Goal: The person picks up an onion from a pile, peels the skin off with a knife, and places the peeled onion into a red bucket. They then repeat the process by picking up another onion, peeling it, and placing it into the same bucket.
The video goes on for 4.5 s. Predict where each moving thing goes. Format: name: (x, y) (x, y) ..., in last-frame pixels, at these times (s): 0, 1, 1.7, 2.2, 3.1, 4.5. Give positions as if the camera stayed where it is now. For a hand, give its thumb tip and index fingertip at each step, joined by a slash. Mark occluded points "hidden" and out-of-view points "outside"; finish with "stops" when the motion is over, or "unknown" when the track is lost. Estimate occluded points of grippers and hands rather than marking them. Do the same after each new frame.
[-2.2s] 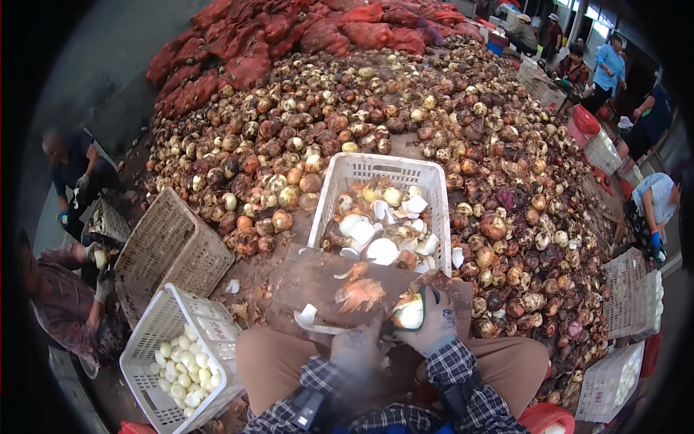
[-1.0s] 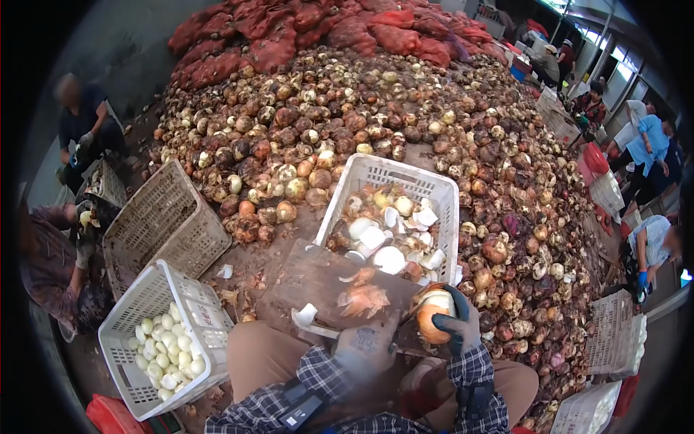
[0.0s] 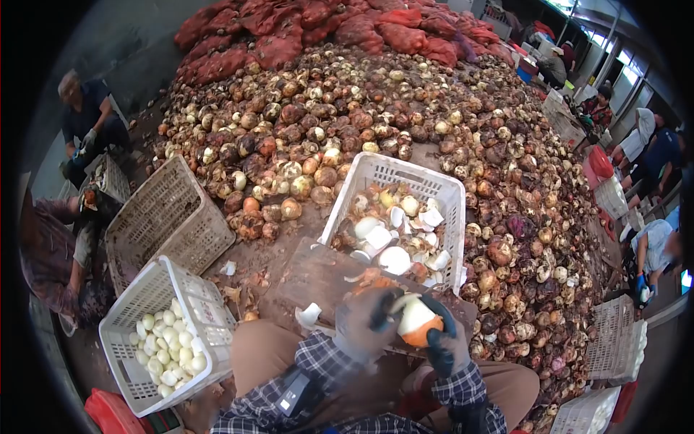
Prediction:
large onion: (420, 322) (417, 337) (446, 320) (454, 314) (454, 326) (450, 318)
knife: (388, 302) (384, 272) (387, 300) (414, 316) (390, 288) (426, 329)
left hand: (399, 320)/(393, 292) (396, 306)/(400, 295) (394, 319)/(392, 280) (400, 343)/(406, 300) (393, 312)/(397, 306) (391, 356)/(411, 312)
right hand: (425, 338)/(423, 300) (417, 369)/(430, 300) (455, 339)/(450, 295) (455, 331)/(466, 291) (492, 336)/(450, 295) (462, 332)/(455, 296)

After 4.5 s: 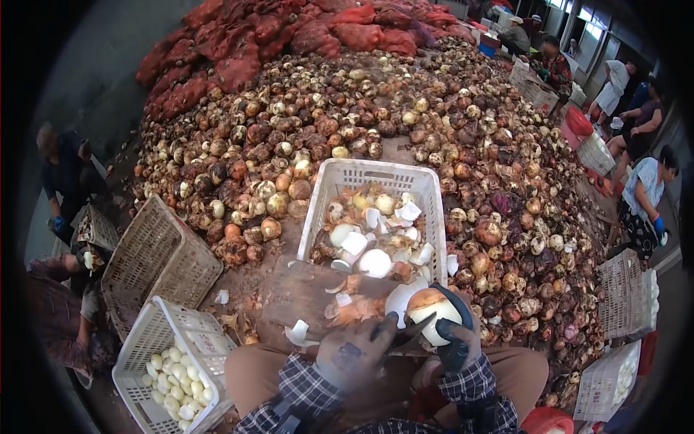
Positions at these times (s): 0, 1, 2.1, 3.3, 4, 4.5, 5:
large onion: (434, 316) (420, 327) (435, 323) (424, 327) (441, 328) (431, 332) (429, 340)
knife: (410, 331) (383, 315) (392, 325) (365, 304) (375, 324) (416, 355) (411, 359)
left hand: (380, 363)/(391, 316) (391, 336)/(386, 296) (380, 351)/(383, 312) (379, 327)/(379, 308) (382, 344)/(384, 306) (381, 369)/(391, 326) (395, 371)/(387, 331)
right hand: (448, 329)/(438, 291) (417, 352)/(428, 294) (414, 353)/(451, 286) (410, 357)/(444, 281) (451, 362)/(455, 283) (441, 358)/(438, 289) (445, 362)/(435, 287)

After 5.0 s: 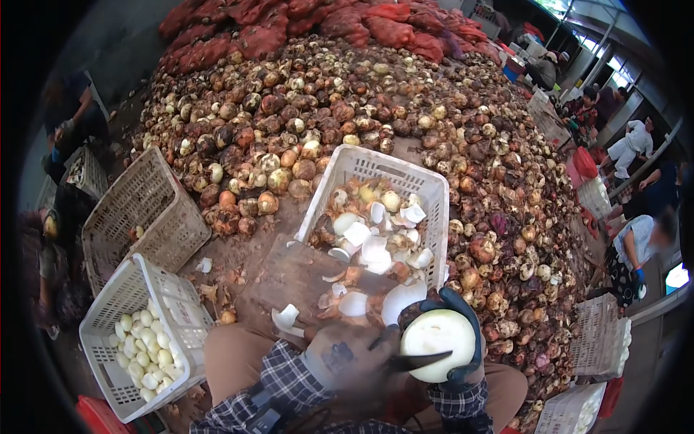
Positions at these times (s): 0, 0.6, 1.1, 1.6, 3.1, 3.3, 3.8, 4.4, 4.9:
large onion: (438, 345) (436, 342) (433, 345) (427, 347) (446, 342) (468, 342) outside hidden hidden
knife: (415, 361) (417, 364) (415, 362) (410, 351) (400, 338) (363, 299) (361, 289) (364, 295) (356, 278)
left hand: (397, 373)/(394, 330) (391, 371)/(390, 333) (396, 374)/(390, 332) (384, 368)/(392, 319) (391, 357)/(393, 333) (375, 325)/(372, 316) (371, 308)/(364, 305) (376, 309)/(375, 303) (364, 297)/(361, 294)
right hand: (457, 367)/(447, 292) (450, 363)/(446, 295) (441, 374)/(447, 299) (432, 370)/(435, 305) (457, 370)/(467, 294) (490, 366)/(485, 292) outside (559, 424)/(561, 418) (542, 260)/(539, 256)

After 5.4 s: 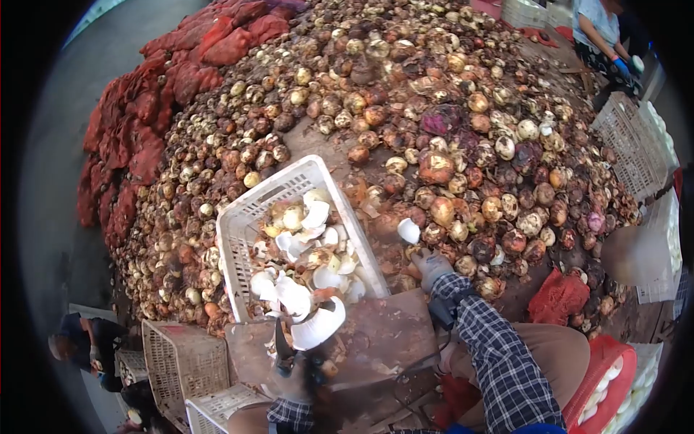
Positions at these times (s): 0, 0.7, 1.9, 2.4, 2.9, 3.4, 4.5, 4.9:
knife: (281, 345) (294, 319) (359, 374) (354, 361) (320, 361) (353, 387) (365, 371) (348, 374)
small orange-skinned onion: (416, 256) (374, 291) (373, 356) (370, 355) (381, 358) (364, 364) (362, 363) (359, 371)
left hand: (301, 354)/(300, 351) (310, 331)/(292, 315) (365, 396)/(346, 371) (360, 381)/(351, 367) (331, 383)/(321, 375) (359, 390)/(347, 380) (371, 392)/(359, 380) (366, 398)/(358, 384)
right hand: (420, 278)/(417, 255) (371, 291)/(372, 253) (377, 375)/(369, 334) (375, 374)/(368, 331) (375, 362)/(394, 324) (368, 347)/(369, 330) (368, 354)/(366, 336) (364, 359)/(362, 336)

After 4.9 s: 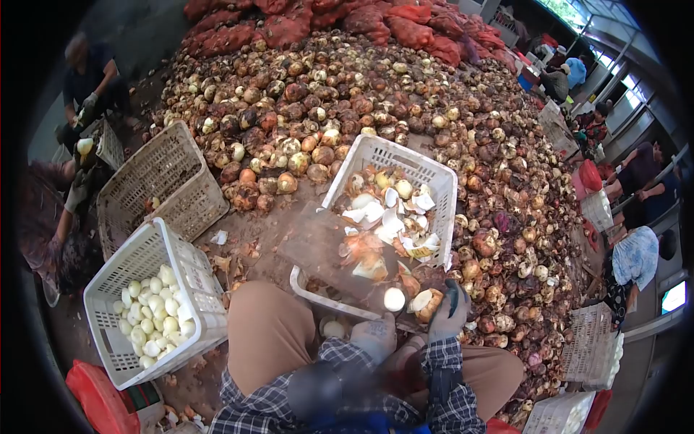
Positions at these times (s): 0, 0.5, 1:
knife: (390, 309) (396, 299) (415, 263)
small orange-skinned onion: (427, 305) (450, 297) (434, 303)
left hand: (393, 334)/(385, 323) (402, 314)/(404, 314) (409, 289)/(416, 273)
right hand: (444, 296)/(448, 283) (442, 309)/(461, 281) (465, 294)/(435, 278)

